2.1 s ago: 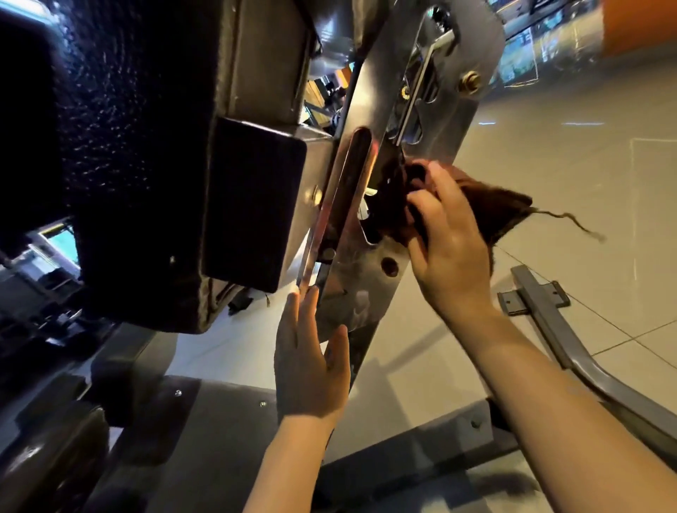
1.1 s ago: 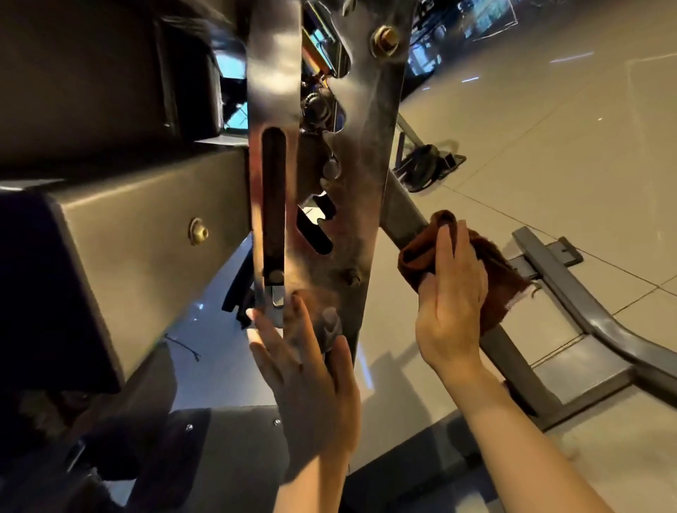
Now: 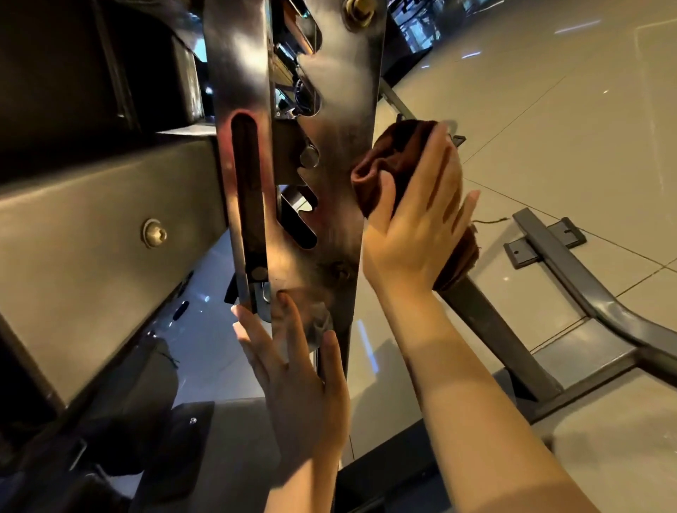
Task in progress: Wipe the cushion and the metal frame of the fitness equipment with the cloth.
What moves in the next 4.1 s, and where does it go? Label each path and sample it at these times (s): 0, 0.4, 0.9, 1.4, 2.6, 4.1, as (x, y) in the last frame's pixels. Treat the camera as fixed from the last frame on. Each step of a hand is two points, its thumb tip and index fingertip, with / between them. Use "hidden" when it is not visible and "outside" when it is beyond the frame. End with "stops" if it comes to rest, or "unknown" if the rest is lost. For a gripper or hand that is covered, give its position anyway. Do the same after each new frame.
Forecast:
brown cleaning cloth: (407, 185) (475, 295) (439, 256) (412, 196) (423, 231) (475, 303)
left hand: (328, 327)/(280, 289) (329, 321)/(281, 286) (327, 318)/(280, 281) (324, 319)/(279, 283) (323, 320)/(278, 285) (389, 316)/(362, 275)
right hand: (392, 167)/(442, 136) (466, 283)/(491, 254) (422, 255)/(440, 226) (381, 206)/(388, 151) (397, 225)/(410, 173) (457, 291)/(475, 264)

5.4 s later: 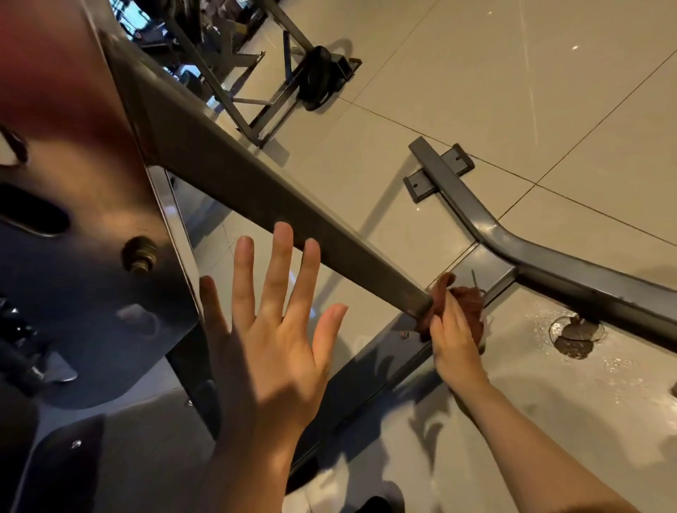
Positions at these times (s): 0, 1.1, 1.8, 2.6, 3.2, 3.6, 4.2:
brown cleaning cloth: (457, 307) (387, 264) (376, 269) (432, 301) (445, 301) (446, 316) (490, 283)
left hand: (336, 299)/(306, 241) (343, 298)/(308, 238) (348, 300)/(309, 238) (336, 300)/(307, 239) (340, 303)/(304, 244) (362, 314)/(333, 252) (361, 325)/(339, 265)
right hand: (439, 311)/(438, 289) (362, 276)/(379, 235) (360, 272)/(371, 237) (390, 309)/(416, 275) (410, 325)/(445, 299) (412, 320)/(449, 303) (460, 274)/(482, 260)

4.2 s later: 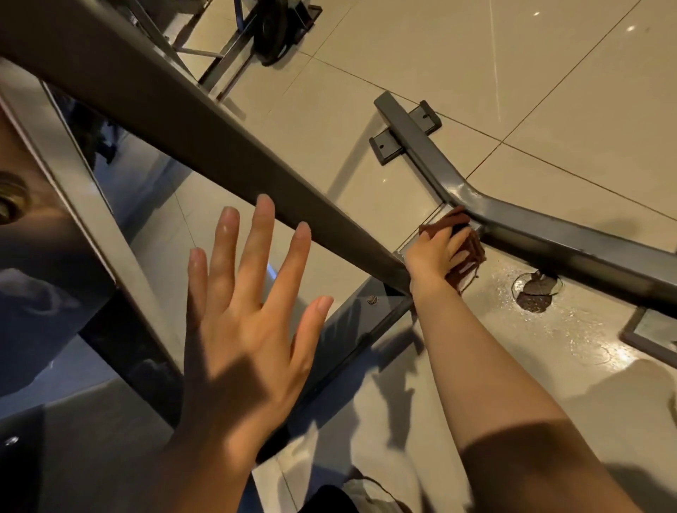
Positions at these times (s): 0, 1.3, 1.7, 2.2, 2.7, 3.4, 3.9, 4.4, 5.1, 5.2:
brown cleaning cloth: (457, 243) (440, 246) (448, 240) (416, 290) (390, 425) (340, 335) (362, 316) (364, 312) (349, 335) (358, 326)
left hand: (322, 285)/(294, 219) (333, 268)/(307, 206) (328, 275)/(300, 214) (338, 355)/(335, 321) (392, 423)/(386, 392) (316, 373)/(303, 352) (380, 334)/(358, 303) (392, 326)/(357, 299) (371, 345)/(338, 318) (381, 324)/(345, 307)
right hand: (428, 235)/(450, 221) (429, 266)/(465, 251) (448, 257)/(479, 236) (420, 301)/(412, 288) (405, 420)/(390, 391) (357, 370)/(327, 342) (449, 359)/(420, 330) (424, 327)/(399, 291) (442, 337)/(398, 299) (440, 335)/(399, 296)

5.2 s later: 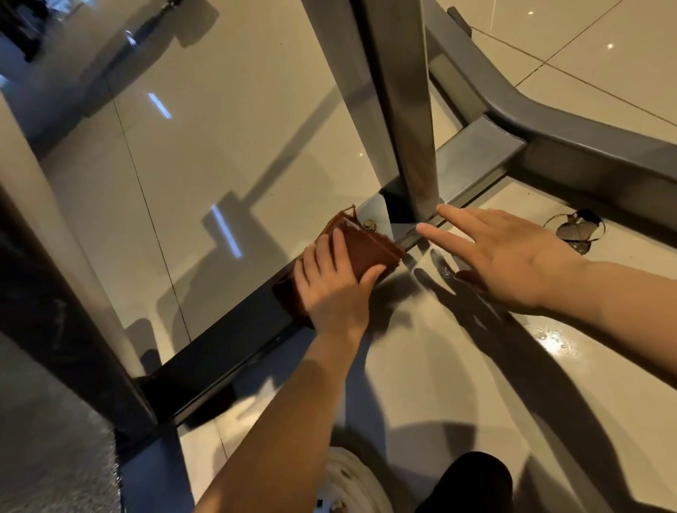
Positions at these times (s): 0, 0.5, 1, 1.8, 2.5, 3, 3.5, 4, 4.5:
brown cleaning cloth: (347, 259) (345, 257) (352, 253) (336, 261) (272, 316) (262, 326) (317, 281) (223, 358) (257, 326)
left hand: (379, 258)/(332, 235) (382, 267)/(345, 227) (396, 241)/(343, 228) (376, 265)/(333, 235) (304, 324)/(275, 283) (291, 334)/(271, 295) (341, 300)/(323, 254) (252, 368)/(229, 331) (279, 339)/(268, 295)
right hand: (460, 272)/(416, 214) (450, 283)/(407, 227) (436, 293)/(418, 245) (400, 286)/(385, 240) (395, 283)/(383, 234) (390, 295)/(380, 236) (400, 289)/(382, 234) (385, 292)/(386, 247) (383, 310)/(351, 260)

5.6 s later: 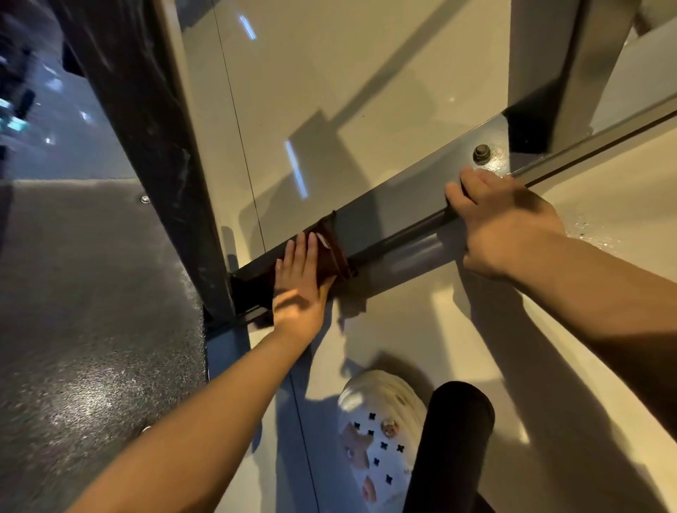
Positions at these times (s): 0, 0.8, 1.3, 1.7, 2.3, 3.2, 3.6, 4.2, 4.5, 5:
brown cleaning cloth: (305, 267) (309, 272) (353, 242) (333, 252) (396, 213) (314, 255) (427, 190) (450, 185) (452, 187) outside
left hand: (326, 269)/(304, 229) (307, 295)/(306, 243) (355, 272)/(346, 218) (334, 273)/(318, 214) (384, 247)/(371, 209) (308, 296)/(310, 245) (419, 232)/(424, 191) (447, 217)/(439, 174) (441, 221)/(447, 193) outside
right hand: (461, 251)/(449, 180) (464, 259)/(449, 186) (462, 248)/(445, 177) (464, 252)/(447, 178) (455, 254)/(452, 175) (456, 254)/(454, 175) (475, 250)/(482, 173) (505, 241)/(517, 179) (499, 245)/(495, 178) outside

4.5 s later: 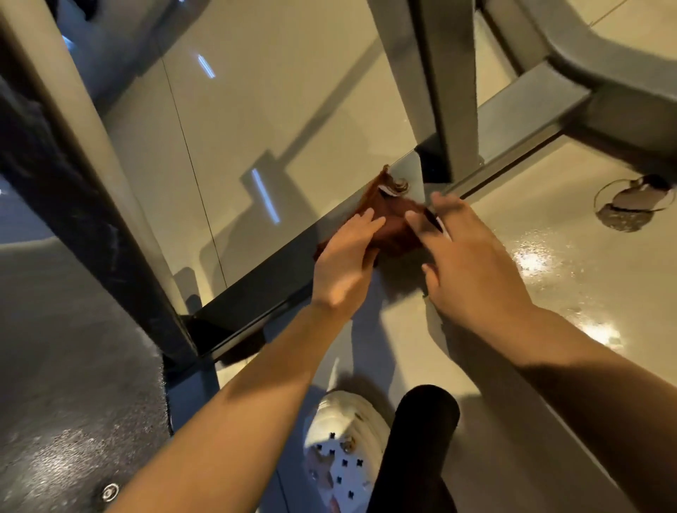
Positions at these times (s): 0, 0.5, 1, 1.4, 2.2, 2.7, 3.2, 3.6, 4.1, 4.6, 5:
brown cleaning cloth: (381, 217) (470, 335) hidden hidden hidden hidden hidden hidden hidden hidden outside
left hand: (375, 248)/(378, 222) (494, 328)/(458, 279) unknown
right hand: (422, 266)/(410, 208) (490, 287)/(449, 247) unknown

